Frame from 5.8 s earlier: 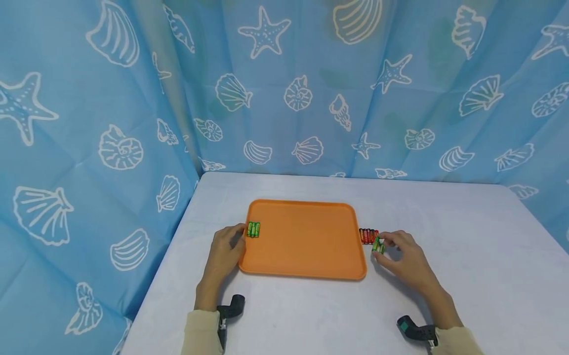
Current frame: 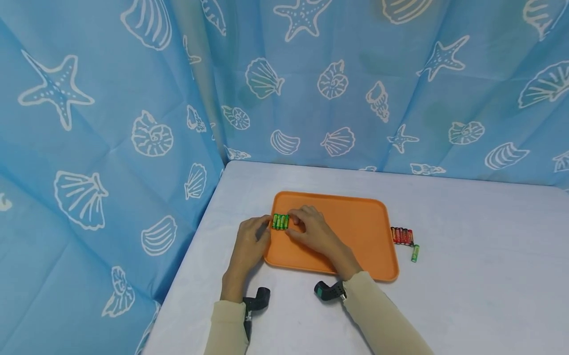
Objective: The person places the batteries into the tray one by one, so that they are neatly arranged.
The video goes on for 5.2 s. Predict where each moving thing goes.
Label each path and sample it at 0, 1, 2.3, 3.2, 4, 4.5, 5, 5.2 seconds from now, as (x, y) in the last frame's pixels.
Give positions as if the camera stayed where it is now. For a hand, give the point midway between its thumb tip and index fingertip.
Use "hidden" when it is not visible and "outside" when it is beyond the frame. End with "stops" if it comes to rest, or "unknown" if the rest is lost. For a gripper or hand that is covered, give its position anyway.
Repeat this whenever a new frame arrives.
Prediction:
green battery: (415, 253) (415, 253) (417, 254) (417, 257) (392, 243) (375, 241) (356, 234) (352, 233)
right hand: (292, 223) (356, 238) (415, 252) (415, 254) (392, 243) (375, 241) (357, 234) (353, 233)

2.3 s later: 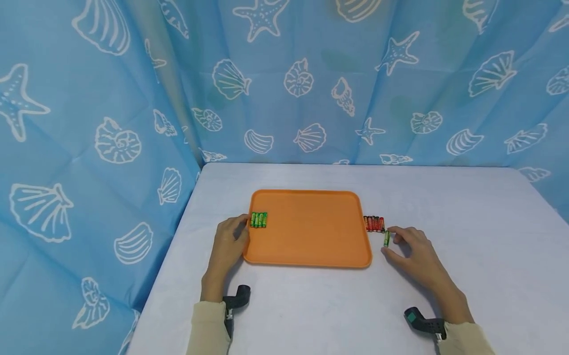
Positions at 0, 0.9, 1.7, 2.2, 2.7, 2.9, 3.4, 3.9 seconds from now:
green battery: (387, 240) (388, 242) (363, 231) (347, 231) (330, 226) (325, 225) (312, 224) (297, 224)
right hand: (385, 238) (386, 240) (363, 231) (348, 231) (330, 225) (327, 225) (313, 223) (299, 224)

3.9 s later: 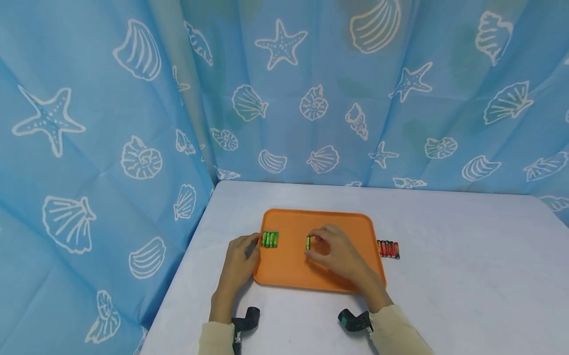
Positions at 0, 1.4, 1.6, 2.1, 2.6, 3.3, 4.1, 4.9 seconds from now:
green battery: (309, 244) (282, 241) stops
red and black battery: (389, 248) (389, 248) (389, 248) (389, 248) (389, 248) (391, 251) (393, 259) (394, 259)
red and black battery: (397, 250) (397, 250) (397, 250) (397, 250) (397, 250) (400, 255) (403, 264) (409, 272)
red and black battery: (392, 249) (392, 249) (392, 249) (392, 249) (392, 249) (395, 253) (398, 262) (397, 267)
right hand: (310, 243) (285, 241) (283, 241) (299, 238) (344, 239) (387, 249) (391, 259) (393, 260)

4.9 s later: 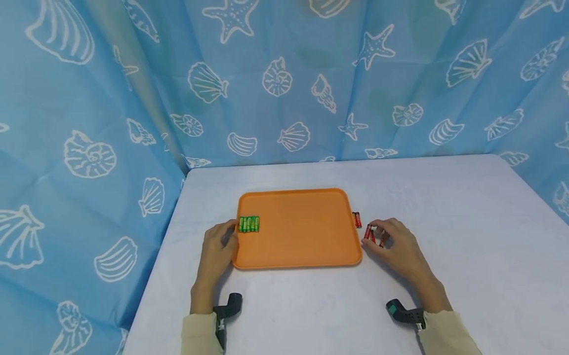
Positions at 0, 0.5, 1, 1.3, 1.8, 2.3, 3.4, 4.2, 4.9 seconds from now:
red and black battery: (367, 232) (350, 227) (317, 221) (301, 220) (278, 223) (257, 224) (234, 223) (264, 225) (264, 225)
right hand: (367, 233) (352, 227) (322, 220) (310, 220) (292, 222) (277, 222) (264, 222) (333, 212) (355, 217)

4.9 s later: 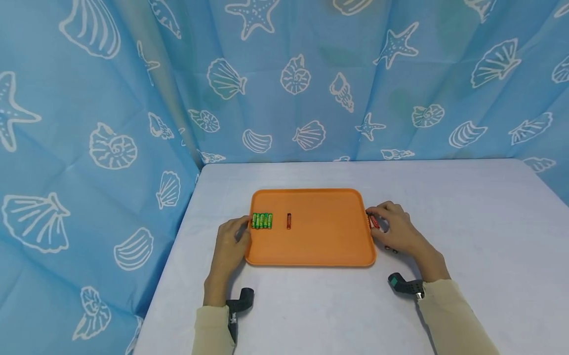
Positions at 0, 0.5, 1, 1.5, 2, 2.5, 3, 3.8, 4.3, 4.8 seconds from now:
red and black battery: (289, 221) (289, 221) (289, 221) (289, 221) (289, 221) (316, 223) (314, 224) (309, 220) (305, 220) (299, 219)
red and black battery: (371, 222) (374, 226) (376, 228) (355, 226) (335, 226) (329, 222) (324, 222) (316, 220) (311, 218) (305, 218)
right hand: (369, 218) (375, 226) (377, 228) (356, 229) (338, 226) (332, 222) (326, 222) (318, 219) (314, 218) (309, 218)

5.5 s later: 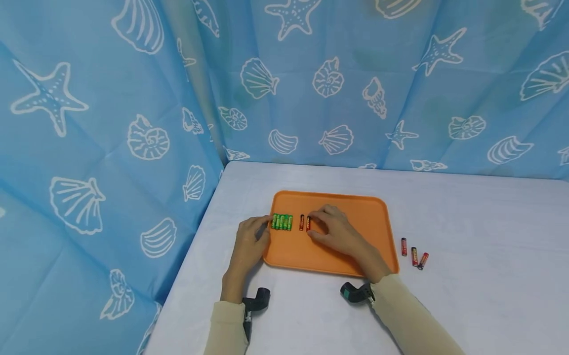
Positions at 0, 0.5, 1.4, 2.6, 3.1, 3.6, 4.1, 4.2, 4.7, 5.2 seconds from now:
red and black battery: (423, 260) (423, 260) (423, 260) (423, 260) (423, 260) (429, 262) (406, 251) (399, 250) (369, 246) (342, 237)
right hand: (311, 223) (303, 222) (308, 223) (407, 247) (421, 256) (425, 259) (405, 250) (399, 249) (370, 246) (344, 238)

